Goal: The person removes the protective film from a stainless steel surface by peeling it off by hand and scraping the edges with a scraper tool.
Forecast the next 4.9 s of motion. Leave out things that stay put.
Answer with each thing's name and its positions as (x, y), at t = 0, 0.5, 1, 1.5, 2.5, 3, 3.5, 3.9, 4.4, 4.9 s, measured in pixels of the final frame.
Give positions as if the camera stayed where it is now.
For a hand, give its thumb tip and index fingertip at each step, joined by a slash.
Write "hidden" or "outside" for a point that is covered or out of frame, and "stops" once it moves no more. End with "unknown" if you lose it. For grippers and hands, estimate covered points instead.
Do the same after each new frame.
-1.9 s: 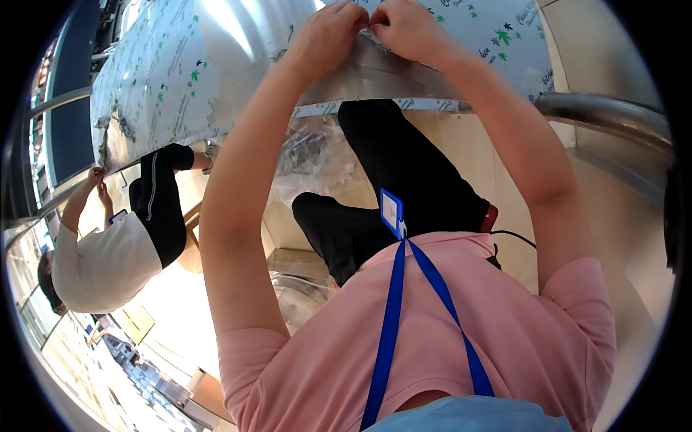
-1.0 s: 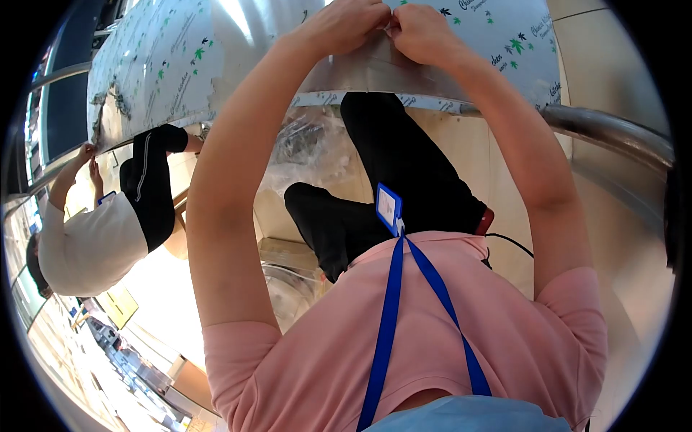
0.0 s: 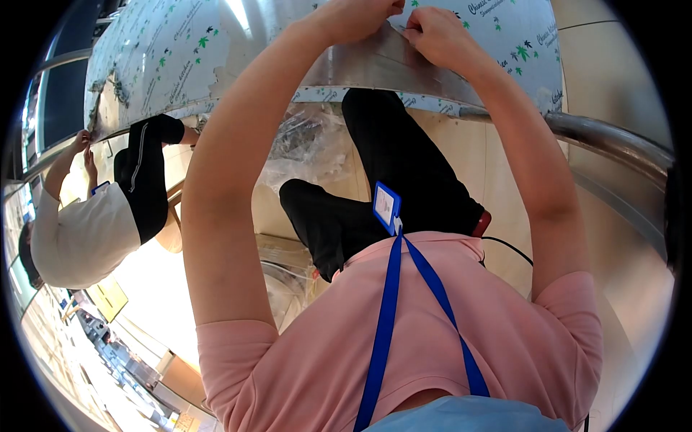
flat metal scraper blade: hidden (410, 70) (410, 70) (410, 70) (410, 70) (410, 70) (410, 70) (410, 70) (410, 70) (429, 70)
small torn scrap of protective film: (404, 24) (412, 24) (375, 42) (347, 20) (296, 27) (300, 9) (268, 12) (287, 13) (308, 16) (308, 16)
left hand: (390, 10)/(390, 8) (406, 25)/(412, 14) (365, 38)/(371, 34) (339, 13)/(349, 2) outside/(296, 2) outside outside/(296, 1) (294, 6)/(279, 6) (286, 14)/(272, 14) (374, 18)/(359, 12)
right hand: (406, 28)/(412, 31) (421, 7)/(412, 19) (389, 34)/(375, 31) (350, 13)/(346, 1) outside/(328, 5) outside/(305, 3) outside/(311, 7) (366, 64)/(374, 40) (438, 107)/(440, 91) (464, 108)/(458, 90)

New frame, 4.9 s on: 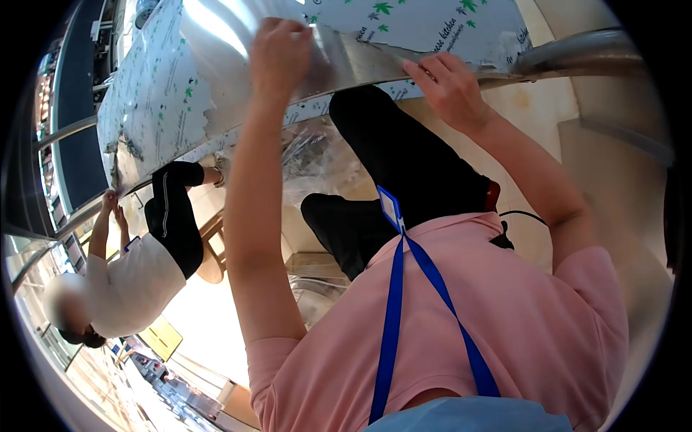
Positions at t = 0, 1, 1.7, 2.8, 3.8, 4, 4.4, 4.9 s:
flat metal scraper blade: (387, 55) (398, 52) (400, 53) (403, 53) (413, 53) (413, 53) (405, 52) hidden
small torn scrap of protective film: hidden hidden hidden hidden (380, 40) (379, 40) (368, 25) (338, 10)
left hand: (310, 28)/(298, 27) (352, 36)/(358, 28) (353, 25)/(339, 33) (367, 24)/(362, 34) (373, 37)/(372, 35) (372, 35)/(370, 31) (365, 18)/(365, 17) (324, 24)/(337, 12)
right hand: (423, 78)/(409, 63) (426, 81)/(419, 66) (432, 83)/(417, 63) (432, 81)/(419, 65) (438, 79)/(432, 66) (438, 81)/(432, 66) (432, 67)/(427, 51) (350, 16)/(353, 10)

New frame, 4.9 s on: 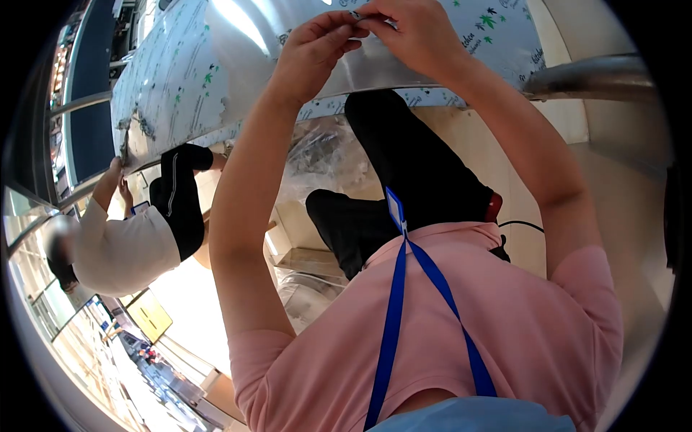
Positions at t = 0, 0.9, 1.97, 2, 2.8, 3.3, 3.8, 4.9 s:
small torn scrap of protective film: (356, 15) (335, 23) hidden hidden hidden hidden hidden hidden
left hand: (342, 28)/(355, 17) (298, 46)/(312, 26) (305, 46)/(301, 40) (321, 48)/(318, 40) (399, 68)/(403, 58) (393, 68)/(396, 59) (396, 69)/(395, 63) (401, 62)/(405, 53)
right hand: (366, 23)/(369, 17) (342, 24)/(346, 31) (447, 95)/(439, 80) (447, 95)/(438, 80) (449, 88)/(446, 76) (442, 83)/(439, 72) (441, 79)/(440, 73) (451, 84)/(446, 73)

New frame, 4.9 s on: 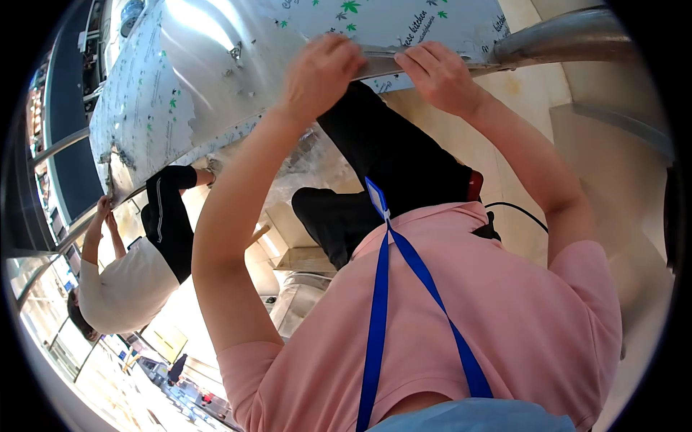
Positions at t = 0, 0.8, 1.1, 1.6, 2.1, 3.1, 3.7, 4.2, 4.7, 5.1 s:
flat metal scraper blade: (381, 53) (356, 53) (346, 51) (336, 43) (333, 43) (329, 38) (329, 37) (376, 50) (384, 52) (415, 61)
left hand: (354, 56)/(356, 46) (232, 41)/(227, 39) (209, 62)/(206, 61) (312, 60)/(317, 47) (313, 54)/(312, 49) (311, 48)/(310, 45) (312, 50)/(312, 43) (353, 61)/(356, 52) (354, 65)/(364, 49) (382, 69)/(391, 54)
right hand: (411, 70)/(403, 59) (399, 62)/(388, 52) (388, 67)/(374, 56) (360, 64)/(358, 55) (353, 62)/(356, 57) (352, 55)/(350, 47) (355, 54)/(352, 47) (403, 68)/(400, 61) (408, 75)/(406, 66) (447, 79)/(449, 90)

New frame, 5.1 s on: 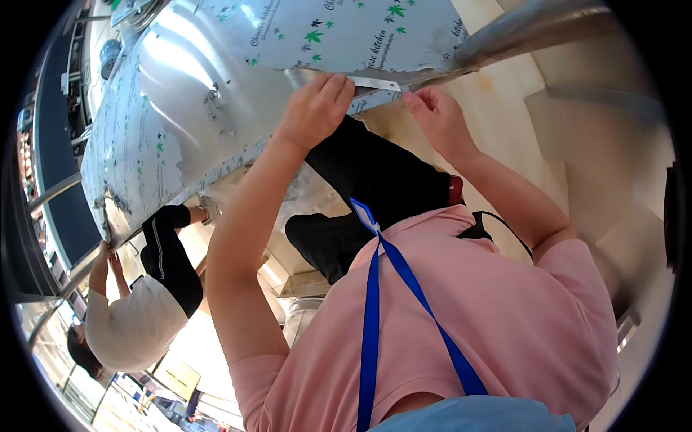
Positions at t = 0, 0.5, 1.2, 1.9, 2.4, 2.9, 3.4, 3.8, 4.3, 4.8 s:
flat metal scraper blade: (373, 83) (419, 78) (422, 74) (421, 72) (422, 70) (402, 75) (387, 83) (387, 81) (392, 72) (395, 74)
left hand: (344, 96)/(350, 80) (400, 93)/(403, 82) (400, 90)/(404, 78) (401, 88)/(402, 77) (402, 88)/(401, 80) (379, 89)/(384, 78) (366, 94)/(368, 85) (367, 90)/(369, 80) stops
right hand: (406, 95)/(410, 103) (441, 76)/(428, 87) (438, 70)/(430, 80) (433, 70)/(427, 77) (434, 67)/(427, 73) (418, 71)/(410, 76) (405, 76)/(396, 81) (403, 75)/(396, 79) (407, 70)/(398, 74) (409, 74)/(404, 77)

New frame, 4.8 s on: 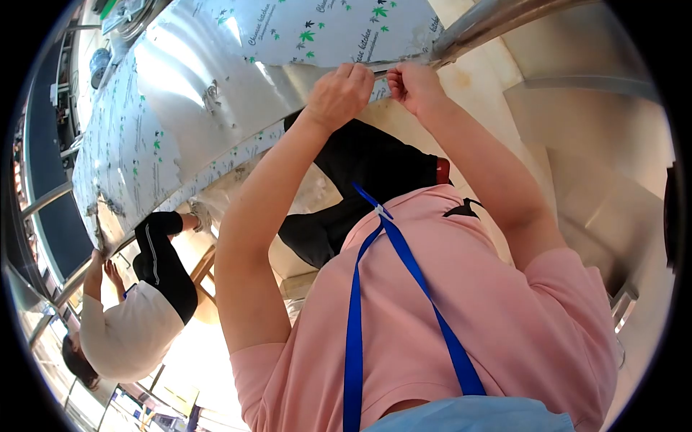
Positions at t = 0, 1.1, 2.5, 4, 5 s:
flat metal scraper blade: (382, 68) (397, 66) (368, 65) (418, 86) (372, 105)
left hand: (360, 83)/(364, 73) (382, 78)/(380, 74) (334, 48)/(329, 38) (391, 61)/(389, 49) (363, 74)/(361, 64)
right hand: (394, 68)/(389, 70) (412, 64)/(406, 66) (393, 53)/(391, 45) (432, 91)/(425, 83) (382, 98)/(380, 93)

